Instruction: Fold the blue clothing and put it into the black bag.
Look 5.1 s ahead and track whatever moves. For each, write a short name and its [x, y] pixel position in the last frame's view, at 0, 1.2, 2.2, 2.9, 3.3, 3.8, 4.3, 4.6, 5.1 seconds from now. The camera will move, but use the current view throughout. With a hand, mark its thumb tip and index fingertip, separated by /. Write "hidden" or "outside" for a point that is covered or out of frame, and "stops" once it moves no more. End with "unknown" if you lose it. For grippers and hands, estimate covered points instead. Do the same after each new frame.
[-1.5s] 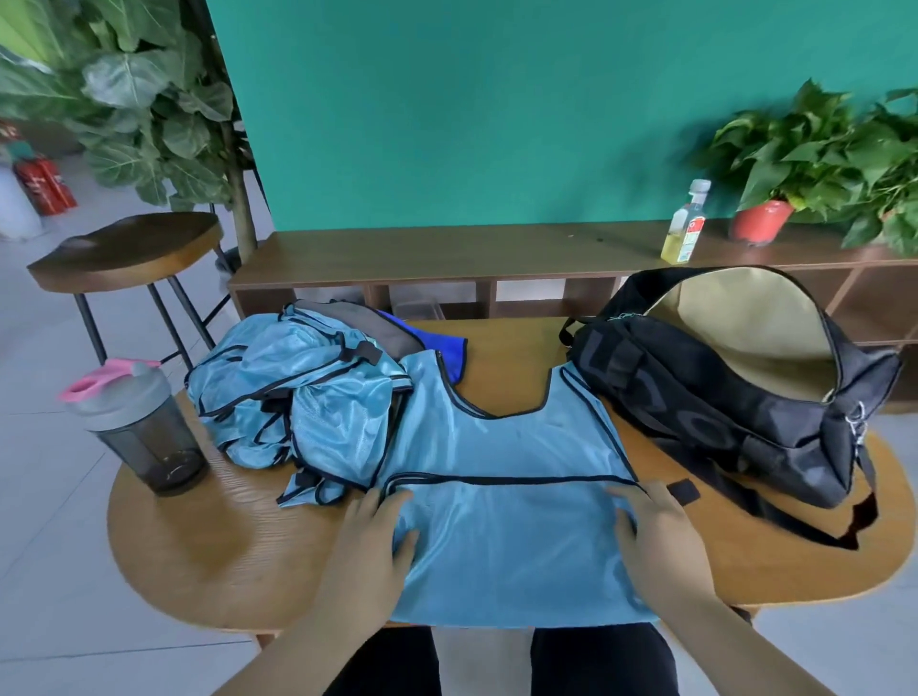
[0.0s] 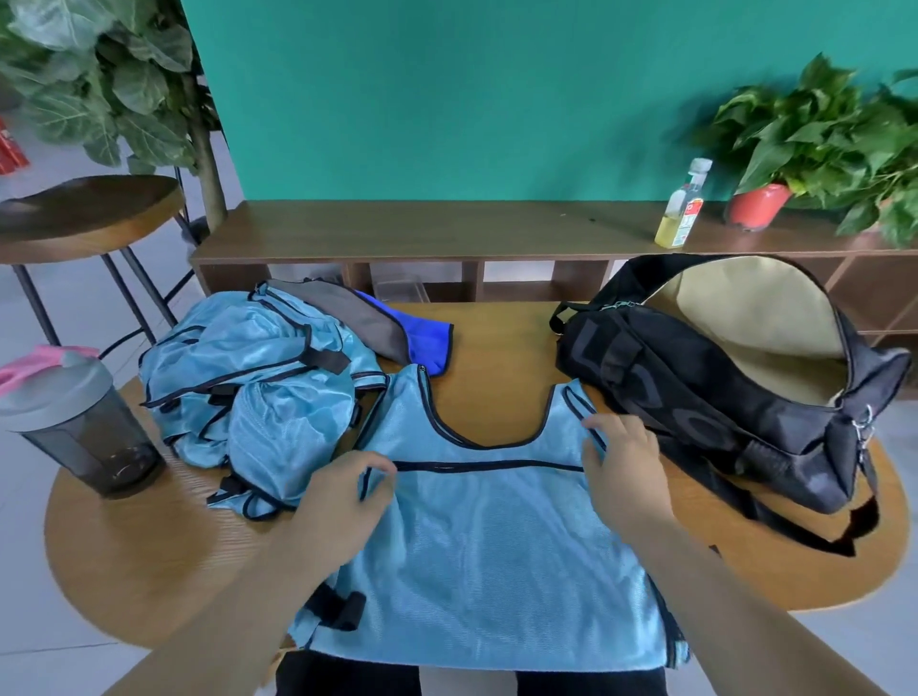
light blue sports vest with black trim: [491, 538] [485, 535] [488, 537] [503, 581] [510, 543] [502, 565] [491, 511] [500, 522] [498, 509]
left hand: [388, 481]/[398, 475] [384, 486]/[395, 470] [347, 464]/[360, 432] [352, 515]/[341, 541] [381, 441]/[391, 427] [374, 476]/[380, 467] [372, 392]/[368, 379] [371, 437]/[389, 407] [366, 436]/[376, 403]
right hand: [592, 447]/[587, 422] [550, 417]/[563, 388] [606, 478]/[604, 470] [639, 497]/[632, 474] [615, 461]/[602, 446] [619, 477]/[605, 456] [618, 399]/[609, 387] [626, 432]/[607, 411] [620, 432]/[613, 412]

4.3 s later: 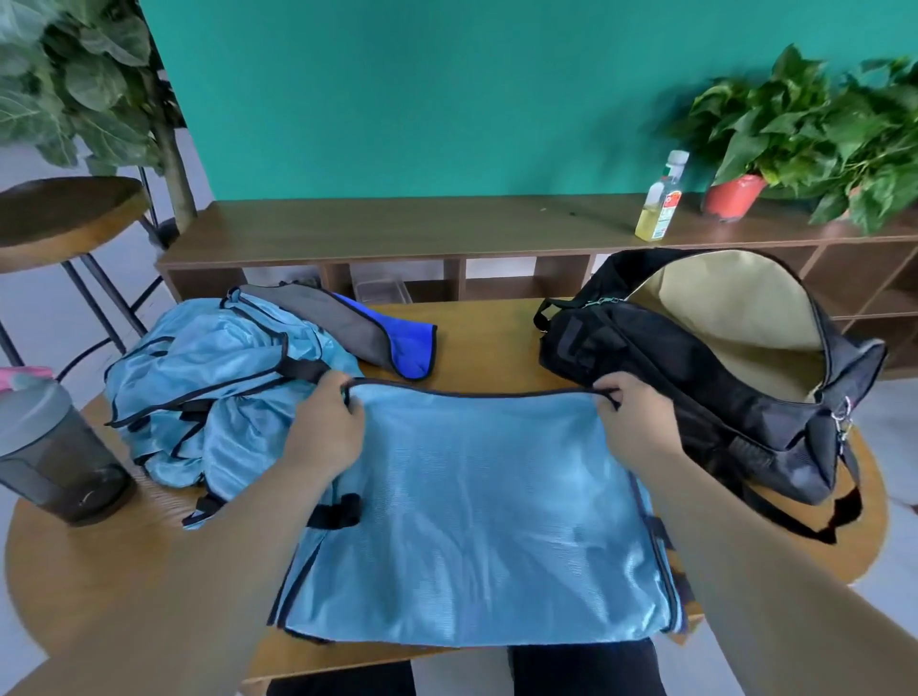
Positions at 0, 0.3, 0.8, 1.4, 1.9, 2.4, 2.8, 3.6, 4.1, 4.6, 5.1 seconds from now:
light blue sports vest with black trim: [480, 517] [491, 527] [488, 514] [484, 520] [488, 540] [491, 542] [493, 538] [482, 536] stops
left hand: [354, 400]/[350, 387] [355, 446]/[372, 415] [350, 445]/[359, 410] [422, 549]/[408, 490] [385, 491]/[368, 462] [369, 434]/[352, 434] [368, 446]/[347, 446] [335, 438]/[337, 433] [372, 461]/[371, 425] [381, 488]/[367, 465] [369, 542]/[378, 502]
right hand: [605, 398]/[596, 385] [613, 430]/[594, 410] [608, 430]/[600, 409] [537, 505]/[549, 461] [585, 496]/[596, 463] [618, 438]/[625, 434] [618, 432]/[622, 415] [606, 420]/[616, 415] [585, 441]/[578, 411] [544, 458]/[566, 417] [528, 513]/[540, 459]

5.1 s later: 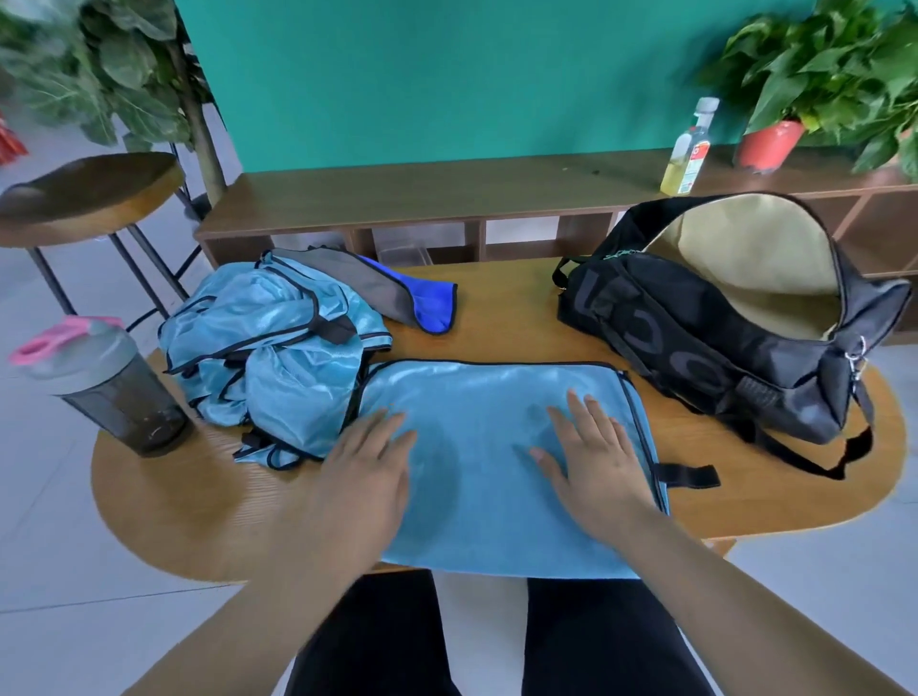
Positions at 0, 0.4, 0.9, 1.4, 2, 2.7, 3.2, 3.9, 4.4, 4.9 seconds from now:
light blue sports vest with black trim: [499, 468] [506, 466] [497, 459] [494, 465] [500, 467] [445, 475] [436, 481] [493, 480] stops
left hand: [396, 471]/[403, 437] [383, 531]/[385, 488] [493, 521]/[491, 486] [628, 550]/[627, 508] [665, 563]/[668, 532] [362, 476]/[390, 530] [364, 501]/[359, 476] [403, 412]/[395, 375] [385, 433]/[400, 421] [426, 466]/[404, 427]
right hand: [540, 446]/[554, 402] [534, 477]/[551, 425] [536, 472]/[549, 424] [628, 383]/[637, 355] [645, 380]/[658, 378] [462, 347]/[467, 342] [451, 413]/[448, 385] [575, 435]/[582, 398] [572, 409]/[569, 391] [465, 437]/[453, 418]

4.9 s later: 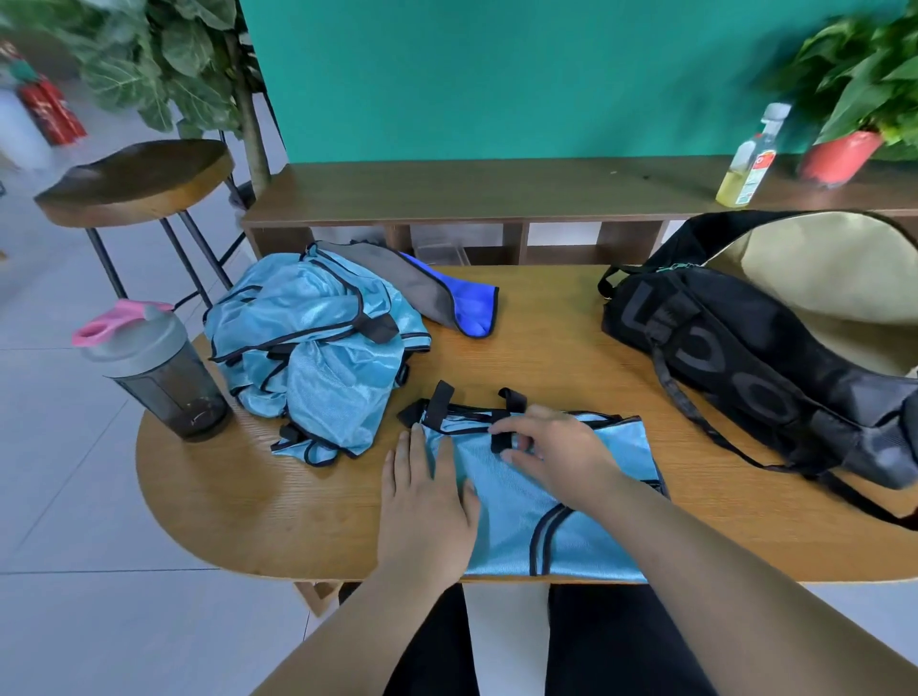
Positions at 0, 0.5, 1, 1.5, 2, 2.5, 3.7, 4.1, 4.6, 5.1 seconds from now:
light blue sports vest with black trim: [534, 499] [525, 493] [528, 491] [533, 490] [537, 489] [529, 489] [534, 486] [496, 475] [464, 481] [472, 476]
left hand: [464, 476]/[441, 433] [446, 453]/[441, 419] [451, 421]/[457, 386] [483, 456]/[486, 444] [497, 466]/[474, 409] [514, 477]/[484, 422] [625, 604]/[619, 516] [560, 509]/[567, 443] [415, 482]/[433, 472] [431, 457]/[424, 415]
right hand: [505, 449]/[493, 428] [518, 431]/[505, 388] [516, 435]/[494, 406] [517, 435]/[496, 408] [607, 436]/[606, 398] [561, 454]/[565, 412] [626, 443]/[633, 432] [565, 382]/[570, 379] [469, 413]/[468, 391] [469, 465]/[463, 430]

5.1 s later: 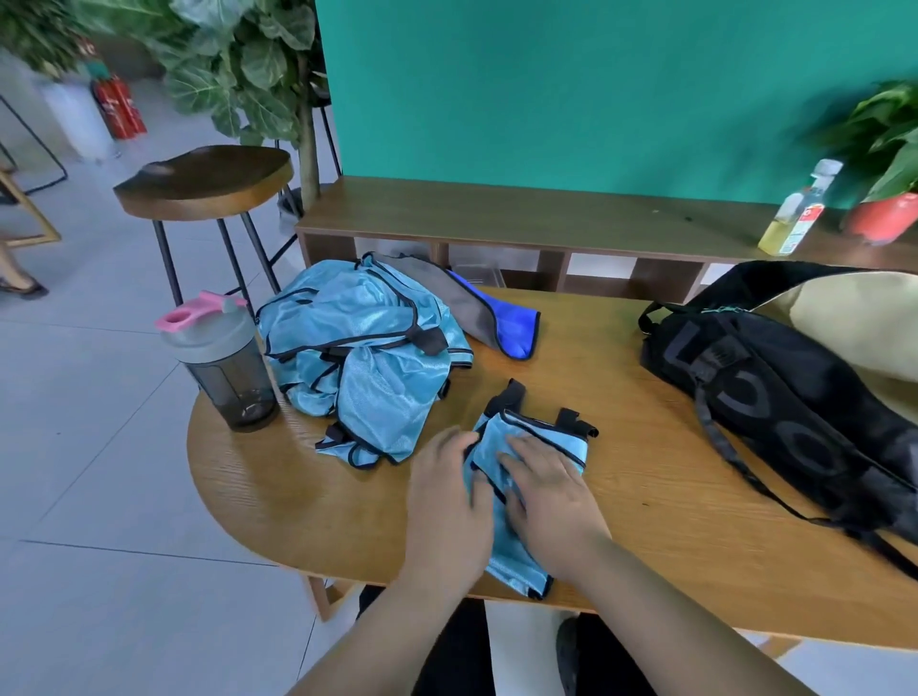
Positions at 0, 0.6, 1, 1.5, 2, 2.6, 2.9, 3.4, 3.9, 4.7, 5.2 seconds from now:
light blue sports vest with black trim: [514, 495] [558, 502] [548, 500] [548, 496] [547, 494] [546, 489] [547, 488] [557, 502] stops
left hand: [478, 471]/[474, 429] [521, 471]/[531, 438] [520, 476]/[520, 433] [508, 467]/[512, 426] [506, 519]/[520, 473] [513, 537]/[536, 507] [520, 545]/[533, 509] [522, 533]/[532, 507] [507, 475]/[480, 426] [530, 450]/[529, 445] [551, 500]/[545, 445]
right hand: [510, 483]/[503, 448] [541, 501]/[523, 470] [572, 493]/[539, 464] [581, 471]/[571, 430] [579, 539]/[574, 475] [575, 567]/[569, 530] [581, 559]/[570, 531] [593, 576]/[598, 519] [590, 478]/[607, 447] [594, 460]/[583, 459] [576, 476]/[582, 446]

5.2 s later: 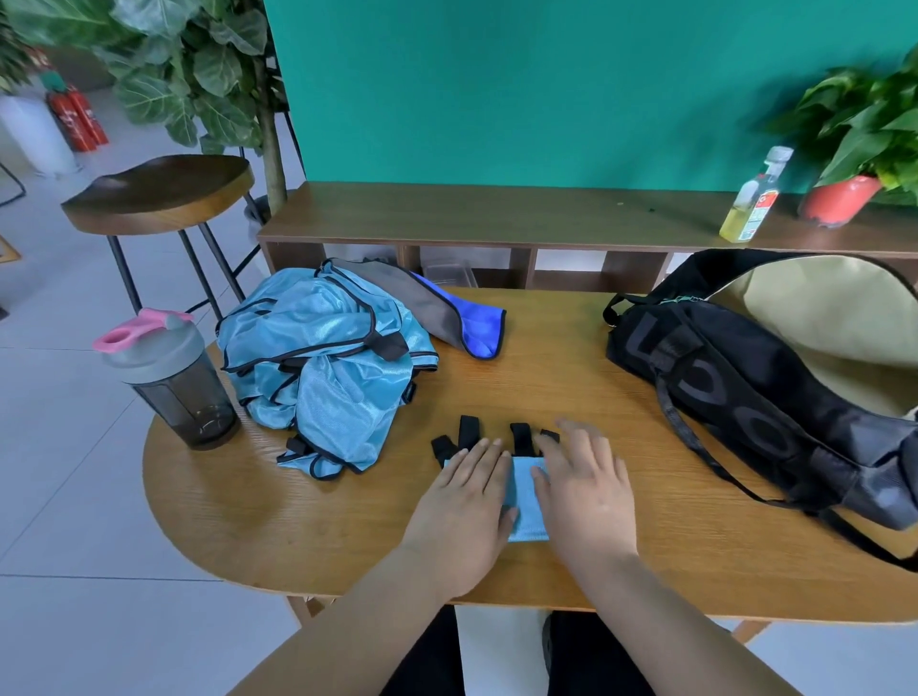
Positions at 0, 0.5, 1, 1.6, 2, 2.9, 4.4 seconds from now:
light blue sports vest with black trim: [519, 497] [508, 493] [494, 492] [497, 489] [508, 498] [562, 454] [875, 421]
left hand: [513, 500]/[507, 444] [506, 495]/[500, 438] [449, 435]/[436, 432] [448, 411]/[450, 394] [495, 501]/[506, 470] [521, 430]/[506, 455] [707, 396]/[738, 396]
right hand: [539, 474]/[545, 443] [517, 480]/[515, 437] [524, 485]/[505, 440] [522, 484]/[506, 444] [501, 465]/[506, 447] [554, 430]/[568, 432] [903, 390]/[905, 355]

